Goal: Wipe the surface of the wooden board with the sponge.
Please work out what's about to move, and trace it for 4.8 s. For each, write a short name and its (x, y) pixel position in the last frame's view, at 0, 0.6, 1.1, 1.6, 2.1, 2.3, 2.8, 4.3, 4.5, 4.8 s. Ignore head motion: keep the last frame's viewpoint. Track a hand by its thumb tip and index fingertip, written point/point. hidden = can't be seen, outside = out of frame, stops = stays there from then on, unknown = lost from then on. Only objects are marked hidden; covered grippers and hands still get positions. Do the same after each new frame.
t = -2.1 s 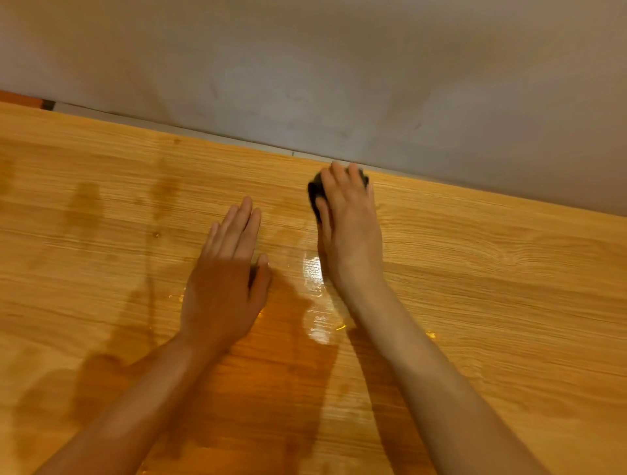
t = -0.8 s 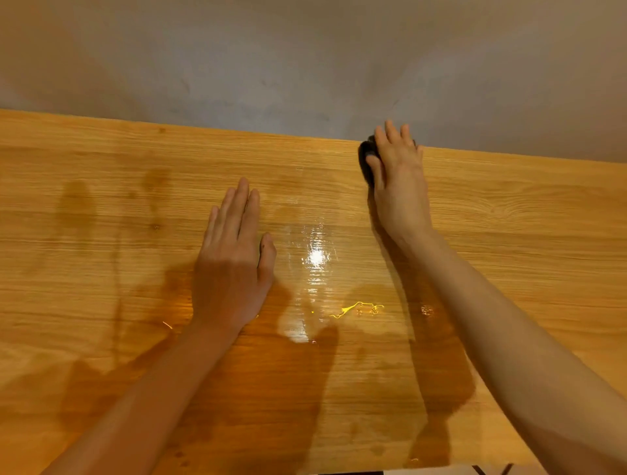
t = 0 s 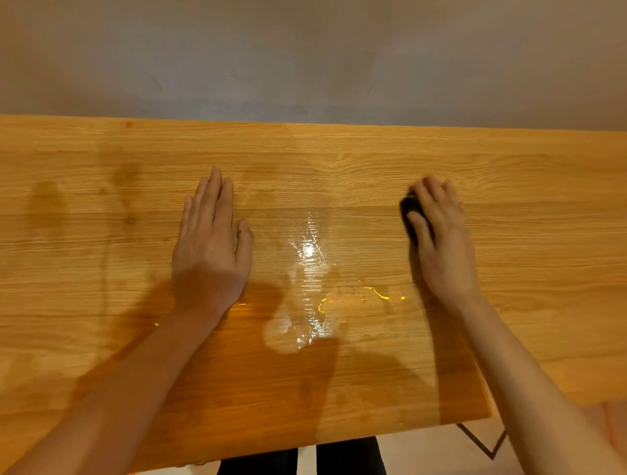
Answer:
dark sponge: (424, 211) (432, 243) (456, 269) (441, 299) (407, 310) (428, 313) (431, 332) hidden (312, 447) (389, 439)
left hand: (239, 218)/(219, 177) (237, 215)/(217, 176) (238, 218)/(218, 177) (236, 220)/(220, 181) (251, 366)/(236, 314) (249, 361)/(234, 309) (247, 359)/(233, 309) unknown
right hand: (413, 213)/(414, 184) (426, 239)/(444, 213) (452, 265)/(465, 238) (433, 293)/(440, 260) (399, 312)/(399, 275) (425, 312)/(430, 279) (430, 335)/(437, 299) unknown

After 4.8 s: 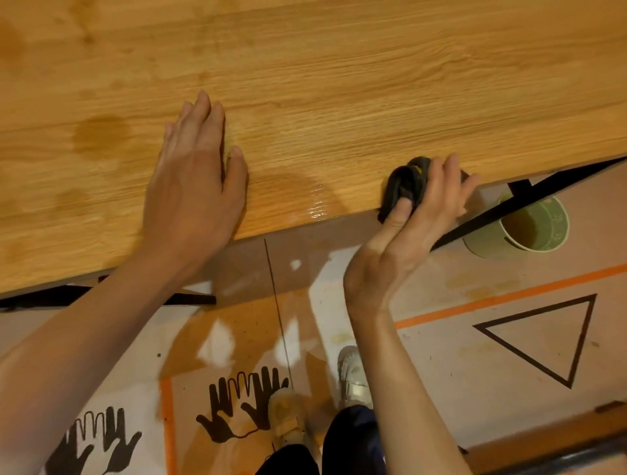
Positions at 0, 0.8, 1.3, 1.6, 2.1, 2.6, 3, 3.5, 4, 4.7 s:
dark sponge: (416, 188) (198, 240) (147, 248) (337, 187) (339, 134) (330, 93) (274, 79) (214, 80) (150, 62) (159, 67)
left hand: (232, 142)/(209, 97) (107, 184)/(115, 143) (106, 181)/(115, 143) (105, 182)/(111, 142) (108, 181)/(115, 140) (119, 181)/(119, 141) (75, 132)/(66, 92) (87, 90)/(77, 59) (83, 89)/(77, 58) (85, 94)/(80, 58)
right hand: (416, 201)/(434, 172) (200, 253)/(175, 218) (145, 263)/(122, 217) (324, 187)/(334, 156) (324, 128)/(334, 101) (311, 87)/(321, 66) (262, 80)/(261, 52) (210, 91)/(197, 59) (146, 76)/(127, 37) (146, 78)/(138, 44)

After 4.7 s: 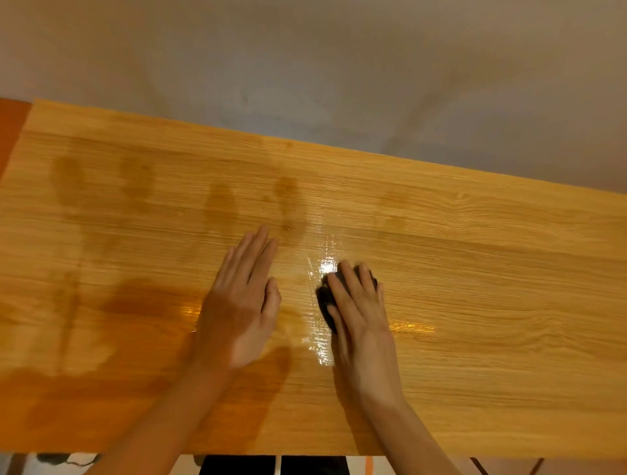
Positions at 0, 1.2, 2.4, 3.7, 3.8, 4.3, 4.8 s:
dark sponge: (345, 299) (342, 175) (373, 149) (311, 139) (262, 134) (249, 169) (276, 157)
left hand: (270, 277)/(271, 238) (260, 224)/(251, 185) (265, 224)/(252, 186) (164, 235)/(157, 199) (164, 234)/(158, 199) (167, 239)/(160, 198) (167, 242)/(160, 199)
right hand: (332, 303)/(331, 267) (332, 174)/(333, 152) (366, 125)/(373, 155) (301, 123)/(306, 143) (253, 118)/(258, 129) (238, 170)/(243, 143) (267, 158)/(274, 131)

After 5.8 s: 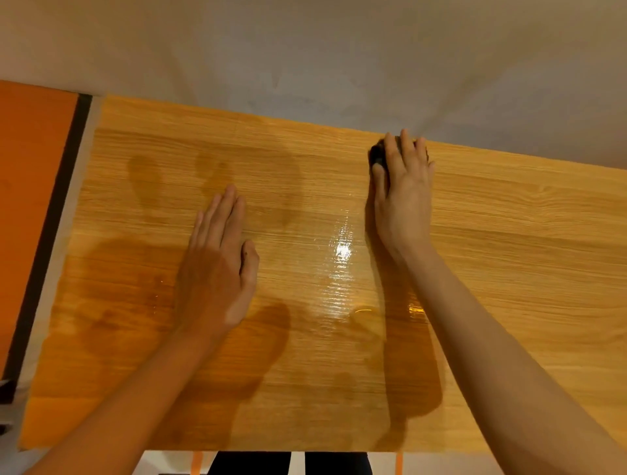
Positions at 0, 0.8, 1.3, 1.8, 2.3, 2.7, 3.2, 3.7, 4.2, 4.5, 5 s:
dark sponge: (396, 164) (464, 285) (460, 304) (442, 324) (382, 348) (297, 360) (313, 381) (345, 416) (353, 432) (290, 446) (239, 434)
left hand: (245, 237)/(238, 193) (246, 237)/(235, 193) (246, 237)/(233, 196) (216, 333)/(208, 282) (218, 326)/(211, 278) (216, 324)/(206, 277) (221, 324)/(204, 275) (224, 325)/(205, 275) (162, 349)/(170, 293) stops
right hand: (383, 164)/(392, 138) (454, 284)/(469, 257) (450, 304)/(467, 275) (431, 327)/(444, 291) (372, 361)/(377, 322) (280, 380)/(290, 337) (287, 396)/(308, 359) (324, 418)/(342, 383) (337, 440)/(364, 411) (280, 452)/(307, 428) (240, 436)/(250, 419)

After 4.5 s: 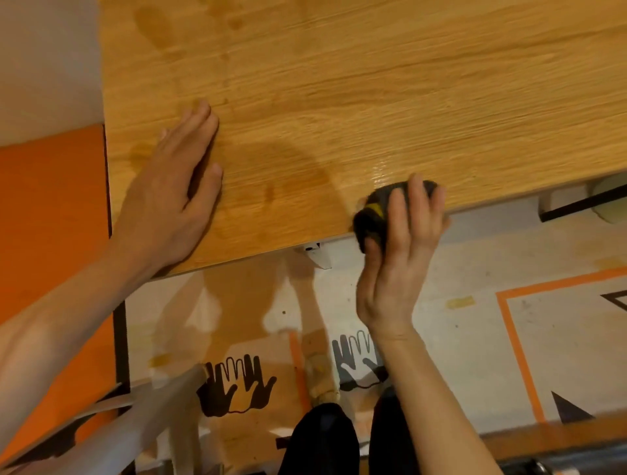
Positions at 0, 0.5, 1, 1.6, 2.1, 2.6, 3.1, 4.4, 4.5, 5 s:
dark sponge: (392, 213) (331, 230) (312, 210) (388, 147) (356, 124) (310, 98) (301, 101) (288, 57) (304, 78) outside
left hand: (216, 160)/(209, 112) (217, 160)/(209, 110) (212, 157)/(207, 110) (209, 157)/(209, 111) (211, 160)/(211, 109) (184, 104)/(173, 65) (186, 84)/(168, 45) (182, 76)/(173, 44) (183, 74)/(175, 44) (165, 12)/outside
right hand: (383, 226)/(406, 179) (333, 241)/(337, 201) (301, 222)/(299, 177) (371, 148)/(377, 112) (339, 126)/(338, 98) (299, 104)/(288, 75) (283, 105)/(272, 94) (272, 66)/(268, 42) (288, 95)/(278, 70) outside

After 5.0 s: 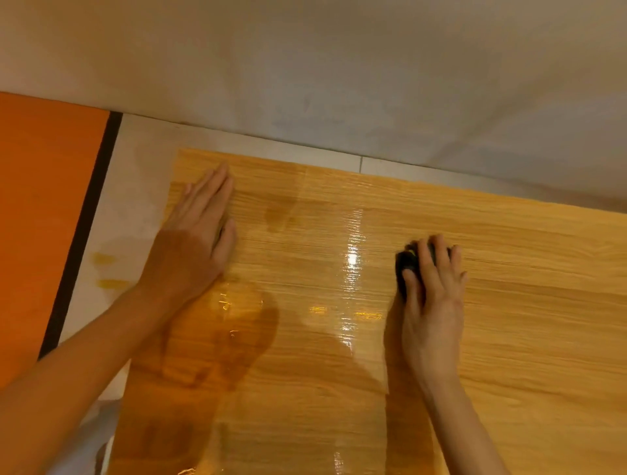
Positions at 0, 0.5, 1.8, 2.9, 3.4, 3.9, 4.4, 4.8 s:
dark sponge: (423, 268) (374, 216) (244, 154) (242, 152) (191, 208) (170, 267) (203, 293) (242, 279)
left hand: (231, 219)/(227, 175) (231, 214)/(228, 171) (226, 215)/(221, 173) (206, 309)/(186, 263) (208, 308)/(184, 263) (197, 352)/(168, 306) stops
right hand: (411, 269)/(423, 238) (359, 224)/(365, 192) (229, 134)/(245, 153) (220, 137)/(232, 144) (176, 216)/(168, 183) (153, 287)/(144, 255) (185, 313)/(173, 278) (229, 293)/(220, 257)

